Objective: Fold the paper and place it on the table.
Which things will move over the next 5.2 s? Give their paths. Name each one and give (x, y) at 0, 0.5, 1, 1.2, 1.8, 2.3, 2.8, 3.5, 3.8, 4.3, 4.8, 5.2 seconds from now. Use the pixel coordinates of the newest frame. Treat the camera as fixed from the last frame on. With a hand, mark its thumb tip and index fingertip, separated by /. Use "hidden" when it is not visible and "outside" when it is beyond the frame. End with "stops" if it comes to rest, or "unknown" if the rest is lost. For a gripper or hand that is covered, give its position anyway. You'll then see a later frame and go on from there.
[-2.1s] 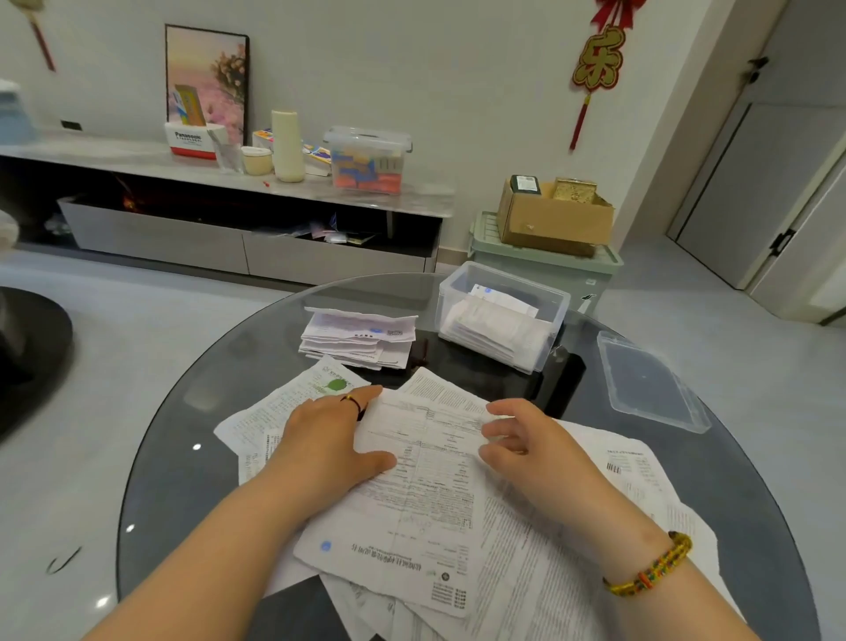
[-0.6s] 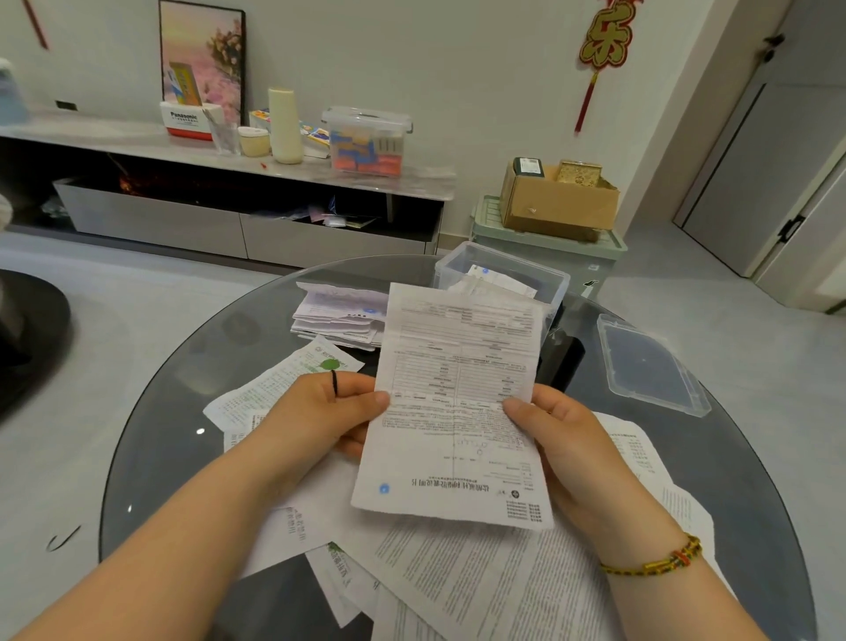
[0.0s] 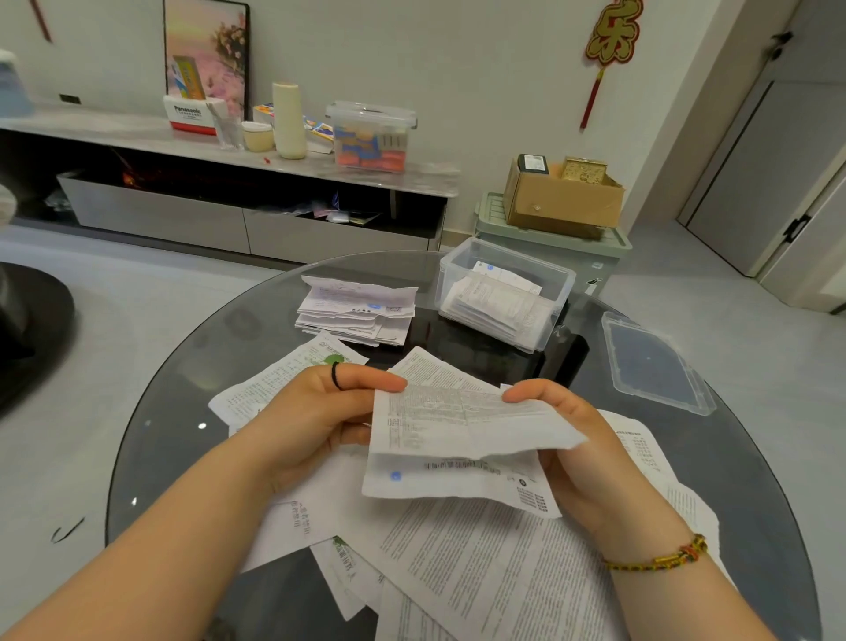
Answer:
white leaflet with blue logo: (463, 443) (457, 434) (454, 416) (450, 443) (460, 423) (458, 446) (438, 444) (471, 350) (404, 272) (347, 252) (357, 296) (348, 306)
left hand: (387, 399)/(412, 402) (402, 396)/(402, 372) (404, 386)/(405, 357) (416, 401)/(426, 373) (414, 417)/(431, 412) (388, 413)/(422, 416) (411, 403)/(411, 388) (334, 338)/(364, 339) (293, 263)/(298, 240) (295, 272)/(316, 292) (331, 307)/(322, 307) (346, 308)/(324, 262)
right hand: (499, 405)/(503, 404) (514, 373)/(486, 372) (478, 424)/(468, 411) (483, 421)/(463, 407) (478, 422)/(456, 409) (479, 418)/(469, 420) (460, 428)/(449, 405) (496, 339)/(491, 296) (437, 260)/(417, 244) (375, 248)/(362, 230) (384, 281)/(373, 265) (370, 296)/(356, 276)

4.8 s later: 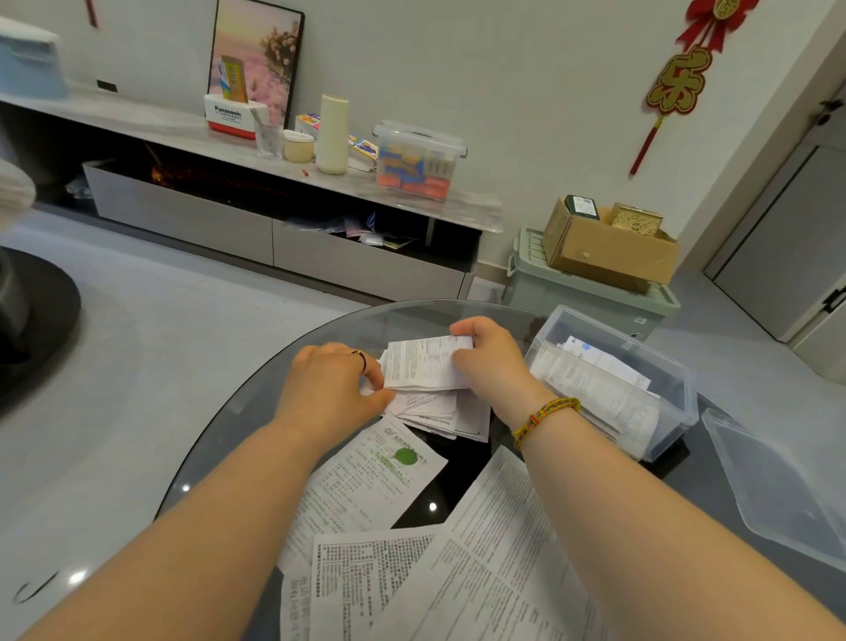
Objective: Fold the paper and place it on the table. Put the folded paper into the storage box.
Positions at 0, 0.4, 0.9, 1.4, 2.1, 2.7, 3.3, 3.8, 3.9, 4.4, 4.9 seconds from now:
white leaflet with blue logo: (426, 363) (412, 373) (408, 369) (399, 367) (403, 343) (405, 369) (381, 355) (392, 368) (393, 365) (517, 390) (630, 306)
stack of folded leaflets: (434, 403) (434, 403) (429, 407) (420, 399) (411, 356) (417, 357) (407, 347) (413, 347) (414, 345) (562, 391) (667, 317)
left hand: (399, 379)/(387, 375) (420, 385)/(395, 321) (413, 382)/(402, 360) (404, 383)/(379, 321) (386, 352)/(386, 332) (394, 367)/(393, 339) (393, 366)/(396, 336) (390, 358)/(395, 334) (389, 361)/(398, 337) (526, 381)/(537, 351) (506, 328)/(514, 299)
right hand: (463, 351)/(447, 327) (443, 366)/(424, 336) (397, 396)/(418, 350) (402, 401)/(413, 371) (462, 295)/(454, 296) (470, 324)/(470, 324) (402, 355)/(391, 343) (421, 350)/(466, 286) (433, 342)/(468, 288) (536, 370)/(522, 348) (659, 290)/(658, 296)

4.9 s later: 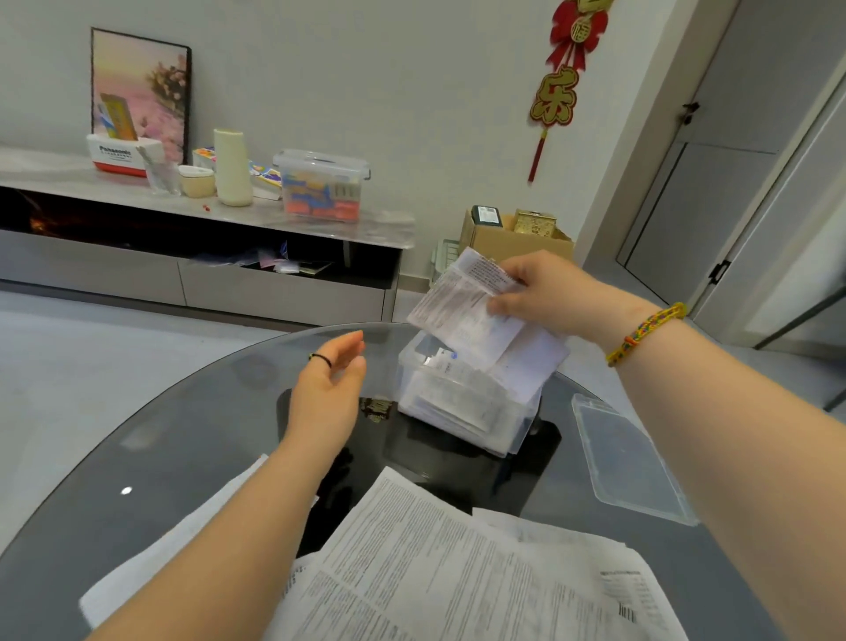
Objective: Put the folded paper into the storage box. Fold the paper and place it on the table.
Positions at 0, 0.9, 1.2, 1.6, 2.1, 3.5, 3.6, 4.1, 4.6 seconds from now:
white leaflet with blue logo: (463, 319) (451, 373) (449, 378) (450, 380) (451, 384) (469, 381) stops
stack of folded leaflets: (486, 326) (472, 376) (469, 380) (469, 383) (464, 390) (476, 393) stops
large capsule instruction sheet: (436, 575) (436, 575) (436, 575) (436, 575) (436, 575) (436, 575) (436, 575) (436, 575) (437, 596)
left hand: (357, 353)/(364, 324) (410, 382)/(410, 335) (408, 382)/(409, 335) (410, 382)/(407, 334) (411, 381)/(408, 333) (401, 362)/(407, 342) (402, 371)/(410, 360) outside/(384, 529) outside/(388, 518)
right hand: (484, 301)/(484, 307) (461, 360)/(461, 358) (463, 364)/(466, 360) (479, 354)/(451, 342) (479, 380)/(448, 366) (517, 369)/(504, 354) (515, 431)/(505, 404) (485, 599)/(486, 502) (512, 580)/(504, 568)

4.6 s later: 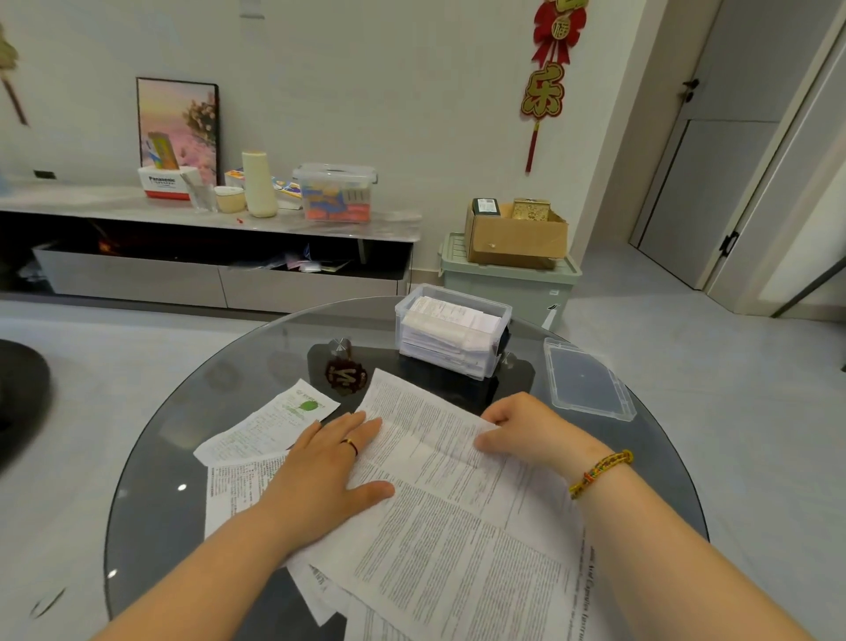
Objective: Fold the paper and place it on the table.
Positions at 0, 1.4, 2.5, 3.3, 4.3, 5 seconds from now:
large capsule instruction sheet: (443, 509) (453, 468) (442, 448) (424, 457) (449, 472) (434, 419)
left hand: (409, 497)/(384, 404) (368, 405)/(390, 396) (372, 388)/(377, 371) (381, 403)/(394, 410) (362, 403)/(391, 412) (365, 392)/(371, 385)
right hand: (469, 437)/(467, 436) (512, 424)/(497, 406) (506, 415)/(507, 415) (475, 418)/(455, 417) (486, 418)/(481, 416) (495, 404)/(457, 405)

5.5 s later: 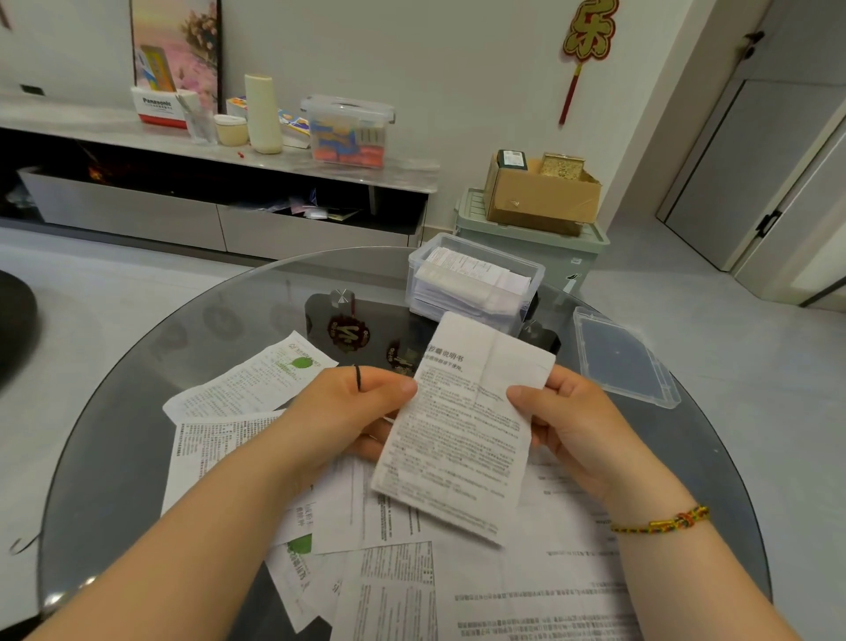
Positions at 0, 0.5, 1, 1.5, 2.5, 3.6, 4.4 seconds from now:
large capsule instruction sheet: (463, 426) (449, 411) (465, 435) (447, 409) (322, 311) stops
small printed leaflet: (370, 509) (370, 509) (370, 509) (370, 509) (370, 509) (400, 516) (429, 462)
left hand: (417, 381)/(441, 395) (405, 390)/(422, 389) (392, 397)/(421, 401) (415, 402)/(419, 366) (290, 316)/(286, 296) (431, 469)/(435, 403) (419, 404)/(409, 408)
right hand: (501, 392)/(488, 372) (476, 415)/(459, 403) (491, 402)/(484, 399) (471, 401)/(470, 389) (465, 410)/(461, 395) (486, 400)/(478, 394) (484, 380)/(479, 383)

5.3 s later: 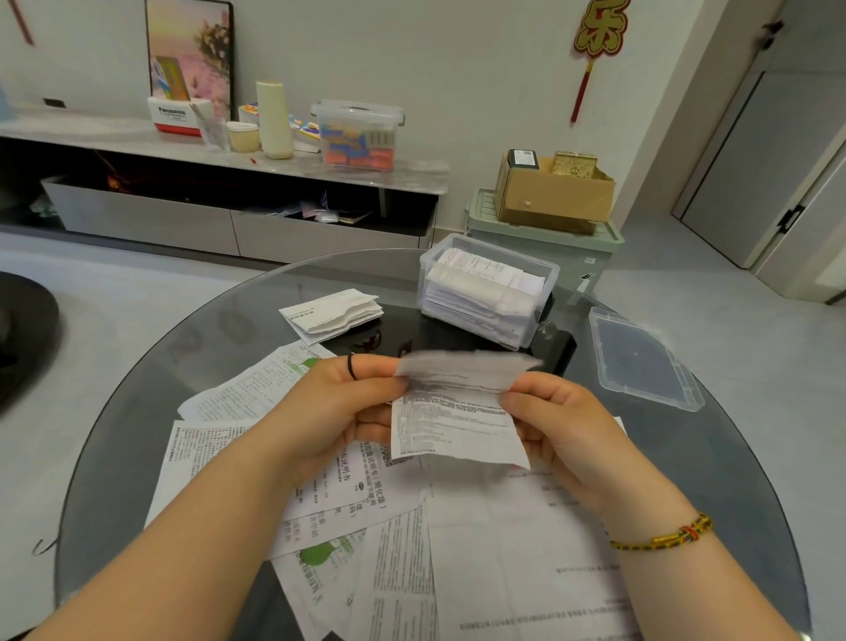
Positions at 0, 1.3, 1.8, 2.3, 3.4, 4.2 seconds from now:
small printed leaflet: (459, 410) (479, 374) (512, 406) (452, 334) (317, 315) (313, 301)
left hand: (410, 386)/(438, 384) (450, 485)/(444, 402) (446, 476)/(444, 408) (331, 322)/(322, 294) (311, 337)/(301, 299) (294, 323)/(287, 299)
right hand: (490, 398)/(481, 398) (506, 390)/(505, 393) (540, 415)/(528, 417) (488, 333)/(478, 331) (337, 299)/(323, 290) (324, 297)/(315, 287)

